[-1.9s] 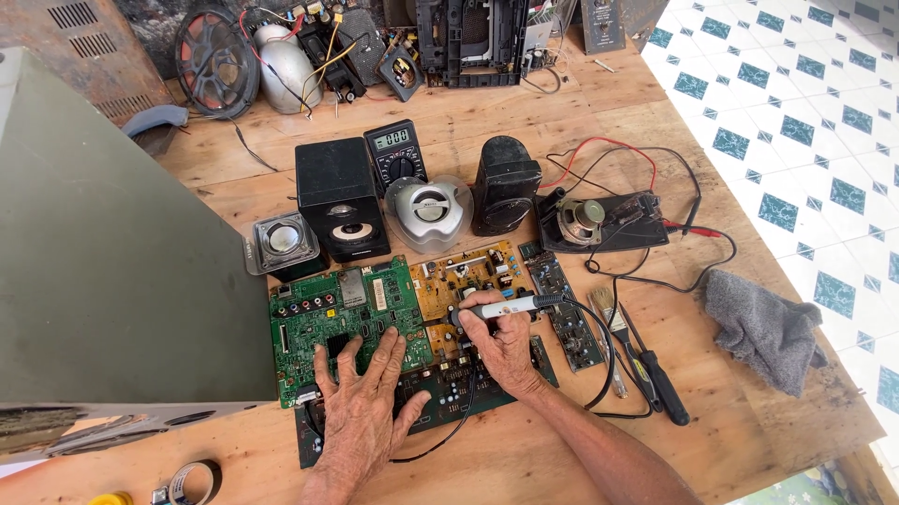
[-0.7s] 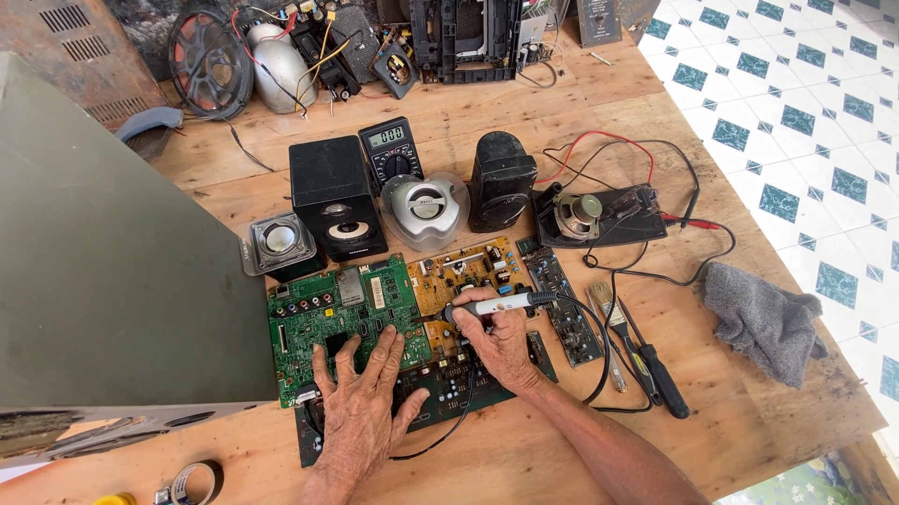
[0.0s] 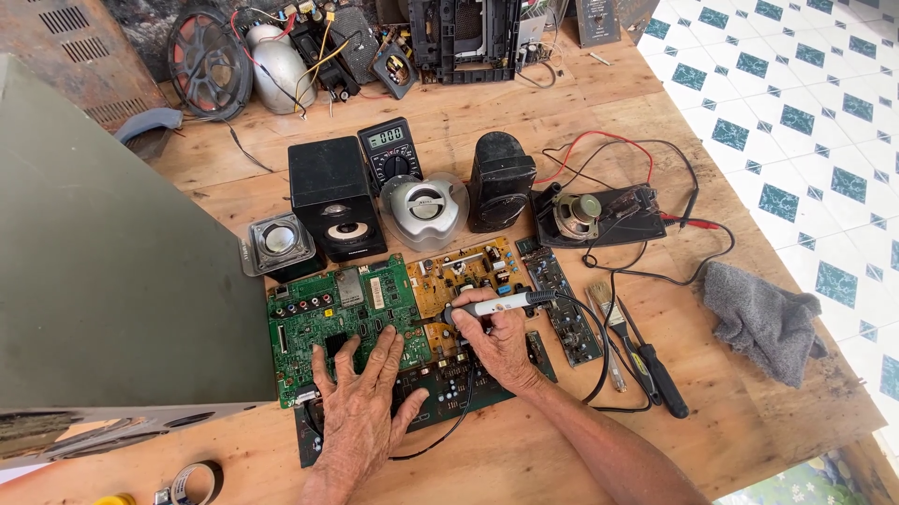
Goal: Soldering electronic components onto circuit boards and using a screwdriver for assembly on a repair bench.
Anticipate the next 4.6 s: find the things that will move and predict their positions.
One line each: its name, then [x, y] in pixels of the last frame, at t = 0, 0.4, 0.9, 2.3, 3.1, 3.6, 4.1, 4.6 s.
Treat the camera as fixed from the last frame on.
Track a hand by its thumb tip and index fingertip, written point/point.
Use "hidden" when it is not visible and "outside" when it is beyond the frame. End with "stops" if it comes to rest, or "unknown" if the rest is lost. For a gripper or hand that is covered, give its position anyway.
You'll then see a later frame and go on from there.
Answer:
white and grey soldering iron: [482, 309] [482, 308] [478, 308] [477, 308] [476, 308] [479, 307] [621, 267] [598, 290]
right hand: [457, 310]/[454, 305] [457, 309]/[455, 305] [454, 312]/[451, 305] [451, 314]/[449, 306] [452, 315]/[449, 307] [455, 314]/[452, 304] [591, 259]/[596, 252] [586, 283]/[595, 285]

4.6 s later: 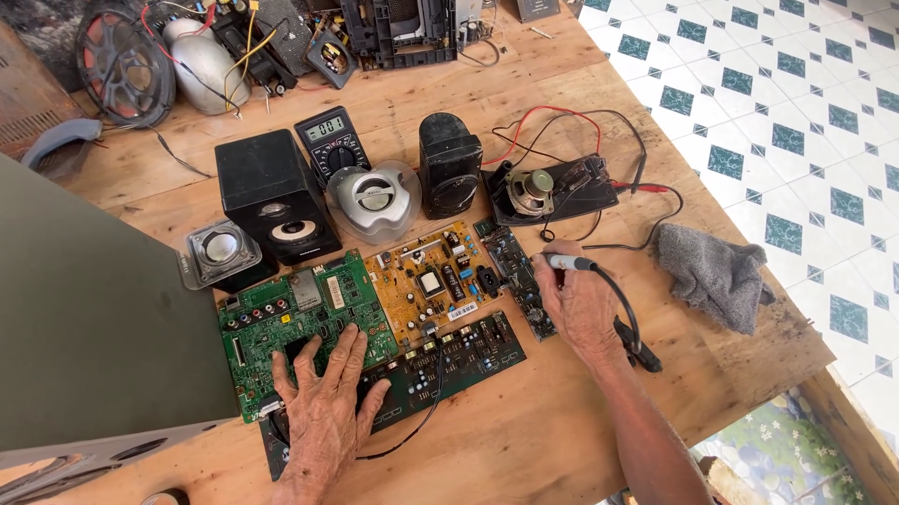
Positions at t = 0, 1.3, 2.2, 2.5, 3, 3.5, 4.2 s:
white and grey soldering iron: [553, 261] [557, 270] [525, 304] [518, 298] [482, 342] [488, 336] [407, 366]
left hand: [387, 382]/[361, 333] [387, 383]/[361, 333] [413, 422]/[377, 357] [408, 415]/[372, 365] [407, 414]/[368, 364] [386, 443]/[345, 375] [315, 435]/[283, 396]
right hand: [541, 256]/[550, 257] [543, 259]/[552, 268] [503, 307]/[502, 301] [488, 305]/[483, 297] [454, 345]/[452, 337] [460, 342]/[460, 335] [383, 382]/[376, 363]

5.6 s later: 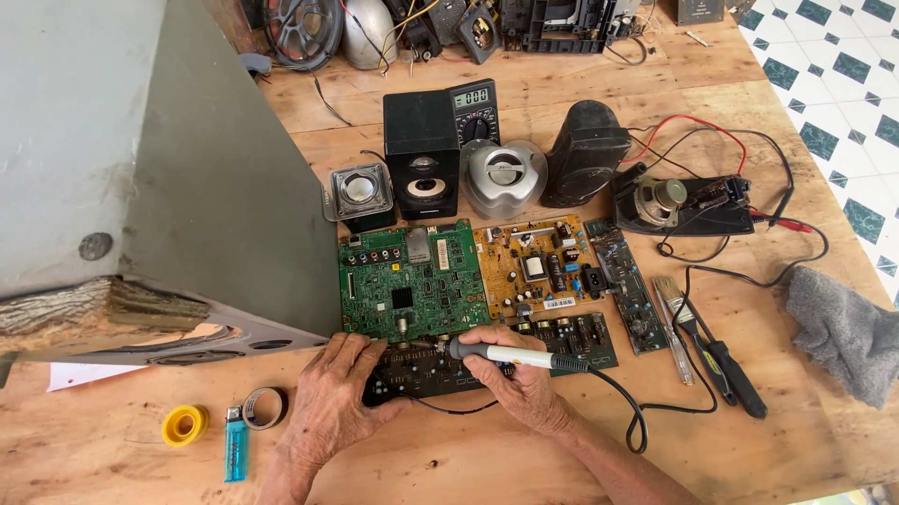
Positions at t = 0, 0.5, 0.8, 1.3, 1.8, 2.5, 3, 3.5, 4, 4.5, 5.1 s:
white and grey soldering iron: [494, 353] [489, 368] [503, 358] [493, 363] [492, 362] [498, 357] [480, 398] [475, 408] [475, 411] [476, 403] [486, 377]
right hand: [469, 358]/[465, 338] [463, 373]/[461, 351] [477, 360]/[476, 340] [468, 365]/[469, 346] [466, 363]/[471, 345] [470, 358]/[474, 341] [451, 384]/[455, 369] [447, 391]/[450, 377] [447, 397]/[449, 382] [448, 388]/[453, 378] [451, 373]/[459, 354]

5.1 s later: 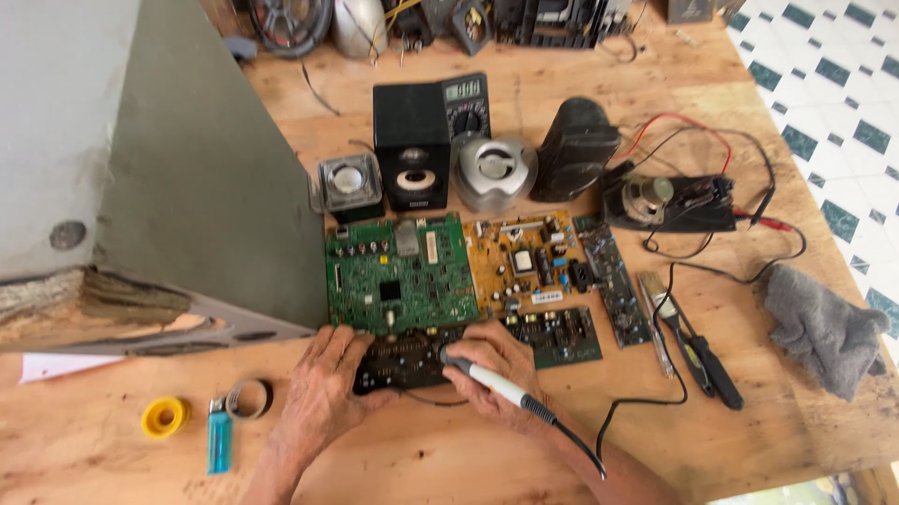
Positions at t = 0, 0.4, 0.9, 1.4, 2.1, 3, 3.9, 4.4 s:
white and grey soldering iron: [478, 373] [478, 380] [478, 383] [477, 383] [472, 392] [475, 383] [469, 394] [469, 396]
right hand: [443, 369]/[452, 351] [444, 371]/[454, 354] [443, 375]/[452, 356] [444, 379]/[449, 359] [436, 383]/[444, 365] stops

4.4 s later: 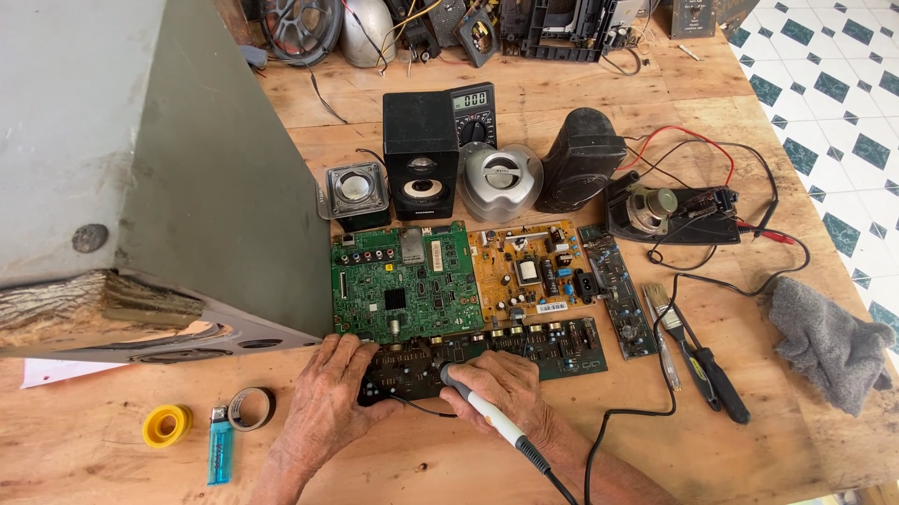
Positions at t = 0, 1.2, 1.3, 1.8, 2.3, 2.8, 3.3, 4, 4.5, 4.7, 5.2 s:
white and grey soldering iron: [475, 400] [525, 357] [554, 339] outside [845, 346] [792, 356] [773, 357] [773, 360] [748, 361] stops
left hand: [398, 401]/[374, 344] [394, 399]/[369, 344] [394, 398]/[370, 344] [393, 396]/[372, 342] [393, 400]/[368, 343] [398, 404]/[373, 344] [397, 406]/[373, 345] [398, 403]/[373, 346] [398, 402]/[372, 345] [399, 402]/[373, 344] [412, 428]/[379, 363]
right hand: [440, 388]/[452, 371] [493, 353]/[495, 336] [522, 337]/[523, 322] outside/[860, 262] [835, 331]/[827, 328] [806, 357]/[789, 351] [780, 368]/[769, 359] [729, 377]/[770, 350] [713, 358]/[755, 347] [706, 356]/[747, 343] [705, 368]/[748, 342]

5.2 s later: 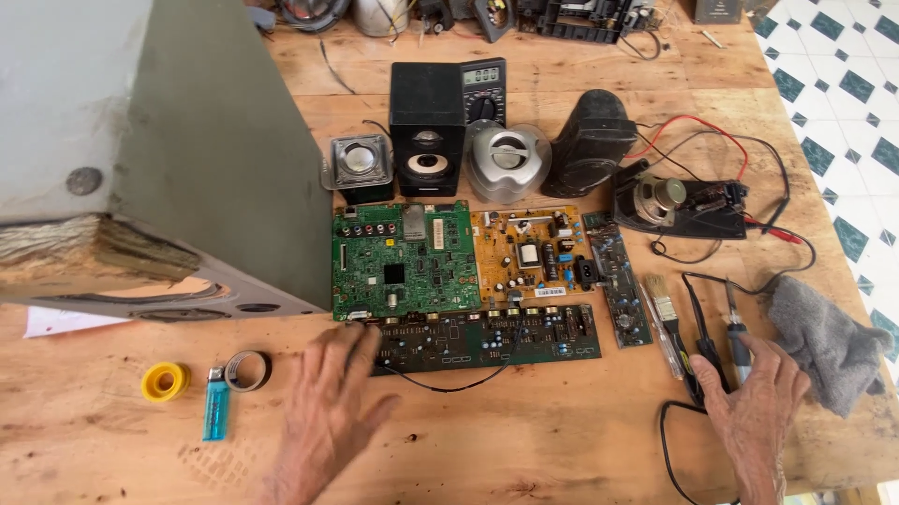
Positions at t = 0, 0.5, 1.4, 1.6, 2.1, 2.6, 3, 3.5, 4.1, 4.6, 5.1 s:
yellow solder wire spool: [164, 382] [164, 382] [164, 382] [170, 372] [177, 362] [256, 449] [417, 467] [438, 437] [433, 443] [434, 454] [436, 433]
left hand: [404, 400]/[374, 334] [103, 446]/[3, 451] [182, 405]/[137, 390] [182, 385]/[161, 369] [192, 374]/[181, 366] [247, 488]/[254, 453] [396, 502]/[410, 474] [405, 475]/[414, 456] [399, 474]/[409, 459] [406, 493]/[408, 470] [430, 456]/[428, 442]
right hand: [698, 360]/[743, 338] [710, 347]/[745, 335] [699, 351]/[730, 338] [701, 353]/[730, 341] [717, 354]/[738, 345] [563, 377]/[566, 350] [424, 444]/[418, 419] [468, 421]/[467, 411] [485, 406]/[485, 395] [483, 412]/[486, 407] [492, 383]/[498, 382]

